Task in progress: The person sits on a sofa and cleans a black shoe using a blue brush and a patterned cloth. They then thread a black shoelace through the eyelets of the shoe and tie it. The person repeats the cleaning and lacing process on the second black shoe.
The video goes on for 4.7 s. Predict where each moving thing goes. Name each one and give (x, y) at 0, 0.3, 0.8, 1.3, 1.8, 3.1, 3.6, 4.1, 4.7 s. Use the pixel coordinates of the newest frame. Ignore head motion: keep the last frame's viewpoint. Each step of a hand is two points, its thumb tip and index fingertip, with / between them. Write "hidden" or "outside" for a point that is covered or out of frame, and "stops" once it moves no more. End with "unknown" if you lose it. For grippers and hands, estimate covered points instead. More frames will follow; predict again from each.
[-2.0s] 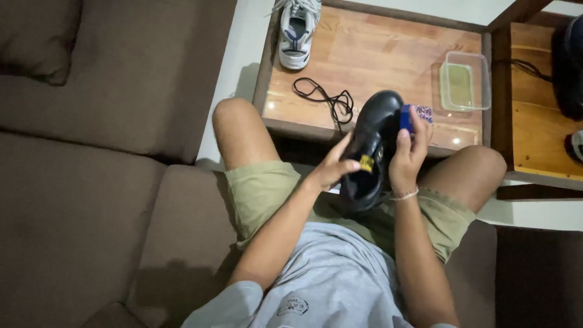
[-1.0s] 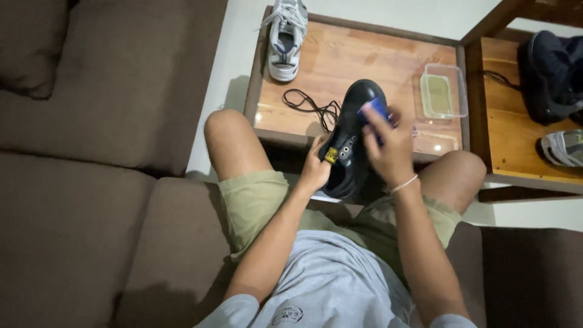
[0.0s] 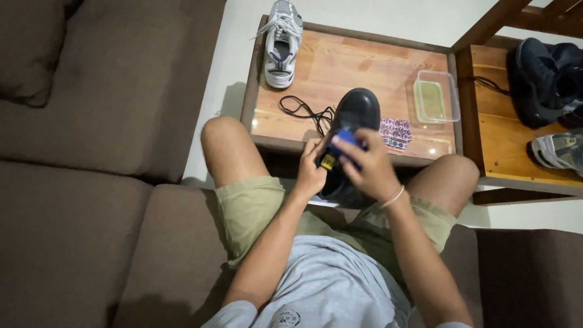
black leather shoe with yellow tag: (347, 141) (349, 149) (344, 138) (324, 131) (324, 127) (342, 138) (338, 132) (346, 148) (349, 140)
blue shoe brush: (346, 144) (372, 109) (356, 148) (339, 175) (342, 173) (344, 130) (404, 105) (390, 102) (389, 98)
patterned cloth: (394, 133) (394, 133) (394, 133) (394, 133) (394, 133) (394, 133) (394, 133) (394, 133) (405, 108)
left hand: (327, 158)/(331, 135) (327, 165)/(334, 139) (323, 154)/(326, 134) (316, 150)/(323, 139) (314, 151)/(319, 138) (322, 151)/(326, 134) (324, 144)/(327, 128) (340, 137)/(336, 117) (347, 144)/(337, 119)
right hand: (344, 157)/(335, 139) (363, 122)/(358, 102) (350, 159)/(346, 139) (332, 185)/(330, 167) (335, 184)/(335, 165) (339, 145)/(330, 128) (412, 99)/(423, 83) (398, 84)/(396, 82) (377, 133)/(376, 126)

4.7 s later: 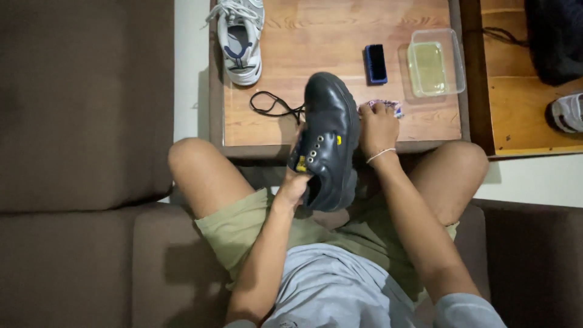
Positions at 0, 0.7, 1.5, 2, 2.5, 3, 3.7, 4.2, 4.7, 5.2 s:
black leather shoe with yellow tag: (327, 141) (302, 145) (307, 147) (310, 164) (309, 167) (307, 152) (332, 150) (353, 106) (331, 105) (331, 93)
patterned cloth: (385, 109) (324, 181) (355, 192) (293, 153) (301, 149) (364, 174) (395, 141) stops
black shoelace: (275, 106) (275, 106) (275, 106) (275, 106) (275, 106) (275, 106) (275, 106) (275, 106) (283, 126) (277, 116)
left hand: (325, 148)/(310, 117) (298, 158)/(281, 141) (292, 151)/(316, 143) (277, 152)/(286, 146) (283, 151)/(282, 132) (271, 143)/(305, 134) (328, 144)/(347, 122) (336, 109)/(328, 102) (278, 126)/(275, 125) (274, 123)/(273, 117)
right hand: (363, 118)/(361, 109) (330, 195)/(317, 191) (377, 183)/(372, 178) (310, 168)/(293, 150) (320, 158)/(310, 145) (393, 178)/(381, 173) (411, 134)/(407, 130) (348, 145)/(375, 131) (318, 150)/(357, 127) (305, 110)/(300, 107)

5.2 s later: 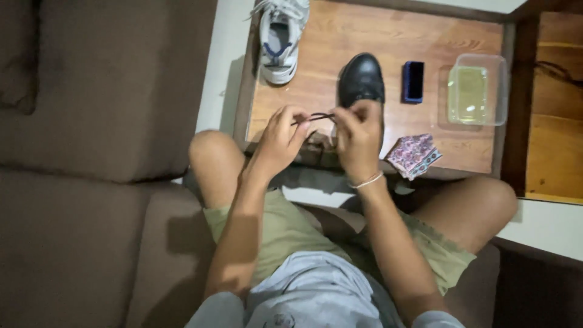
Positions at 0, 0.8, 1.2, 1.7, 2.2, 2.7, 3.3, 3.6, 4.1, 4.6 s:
black leather shoe with yellow tag: (362, 96) (362, 96) (362, 96) (367, 109) (370, 111) stops
black shoelace: (315, 118) (353, 97) (324, 94) (307, 106) (312, 112) (311, 112) (368, 111) (398, 110) (409, 131) (429, 126)
left hand: (306, 123)/(306, 116) (306, 105)/(311, 78) (374, 87)/(378, 83) (370, 97)/(366, 98) (381, 101)/(376, 103) (385, 102)/(381, 97) (368, 97)/(375, 89) (304, 131)/(298, 112) (333, 116)/(334, 106) (355, 95)/(361, 88)
right hand: (338, 115)/(333, 111) (421, 87)/(427, 89) (360, 107)/(361, 93) (387, 107)/(384, 102) (391, 108)/(385, 102) (385, 102)/(383, 95) unknown

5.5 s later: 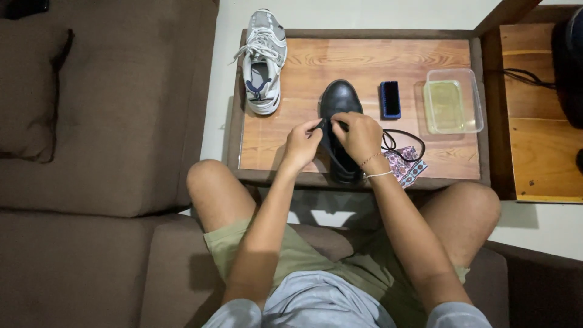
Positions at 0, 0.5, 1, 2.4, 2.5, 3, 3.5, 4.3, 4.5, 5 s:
black leather shoe with yellow tag: (341, 129) (340, 131) (339, 128) (329, 131) (330, 129) (366, 130) (346, 131) (343, 136) (342, 134) (329, 129)
black shoelace: (396, 142) (395, 142) (376, 131) (346, 119) (345, 116) (347, 121) (362, 119) (368, 127) (368, 125) (349, 121)
left hand: (323, 129)/(324, 120) (321, 122)/(326, 118) (292, 119)/(293, 117) (286, 102)/(298, 106) (304, 105)/(313, 104) (354, 122)/(328, 102) (339, 137)/(344, 111) (331, 111)/(326, 116) (322, 114)/(320, 113) (295, 109)/(291, 101)
right hand: (334, 124)/(332, 120) (334, 122)/(332, 120) (322, 137)/(334, 134) (407, 102)/(393, 96) (409, 90)/(388, 83) (441, 97)/(420, 93) (359, 125)/(362, 121) (387, 138)/(386, 144) (373, 133)/(365, 140) (393, 123)/(387, 127)

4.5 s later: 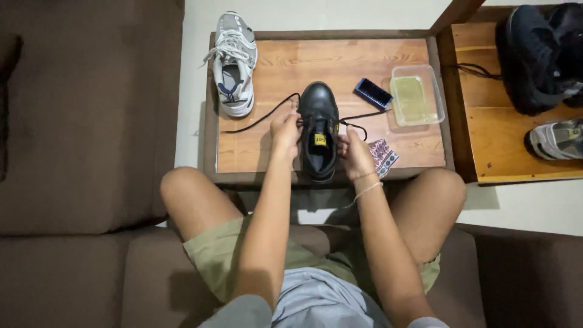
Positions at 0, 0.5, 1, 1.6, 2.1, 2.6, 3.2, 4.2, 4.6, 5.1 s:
black leather shoe with yellow tag: (319, 130) (306, 127) stops
black shoelace: (343, 120) (324, 117) (325, 110) (328, 115) (316, 121) (293, 123) (264, 116) (254, 122) (260, 125) (260, 125)
left hand: (298, 112)/(296, 112) (271, 108)/(266, 101) (280, 123)/(268, 121) (289, 123)/(291, 118) (287, 124)/(287, 124) (289, 123)/(289, 121) (214, 110)/(210, 111) (211, 136)/(218, 141) (268, 173)/(261, 157) (253, 176)/(257, 173)
right hand: (348, 128)/(341, 135) (366, 117)/(361, 122) (355, 98)/(352, 92) (344, 86)/(343, 74) (299, 117)/(298, 117) (296, 122)/(296, 122) (304, 124)/(310, 124) (307, 130)/(312, 123) (331, 168)/(330, 142) (364, 172)/(364, 169)

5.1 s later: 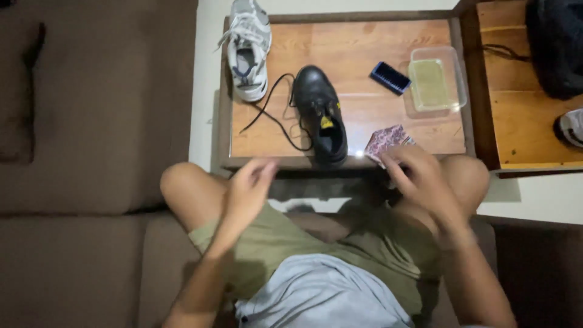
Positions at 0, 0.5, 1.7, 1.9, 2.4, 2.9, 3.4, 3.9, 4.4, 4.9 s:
black shoelace: (275, 114) (272, 116) (293, 127) (330, 100) (275, 117) (275, 124) (278, 128) (353, 112) (350, 121) (345, 114)
left hand: (267, 167)/(271, 164) (304, 122)/(302, 124) (298, 72)/(312, 70) (317, 101)/(318, 103) (323, 108)/(317, 109) (328, 109)/(325, 113) (332, 111)/(329, 113) (327, 122)/(324, 97) (319, 115)/(310, 105) (304, 117)/(304, 117)
right hand: (379, 164)/(379, 160) (296, 97)/(297, 100) (343, 106)/(336, 105) (340, 106)/(335, 106) (342, 107)/(334, 105) (343, 111)/(337, 110) (344, 110)/(337, 110) (399, 119)/(403, 120) (382, 121)/(389, 102) (355, 113)/(346, 112)

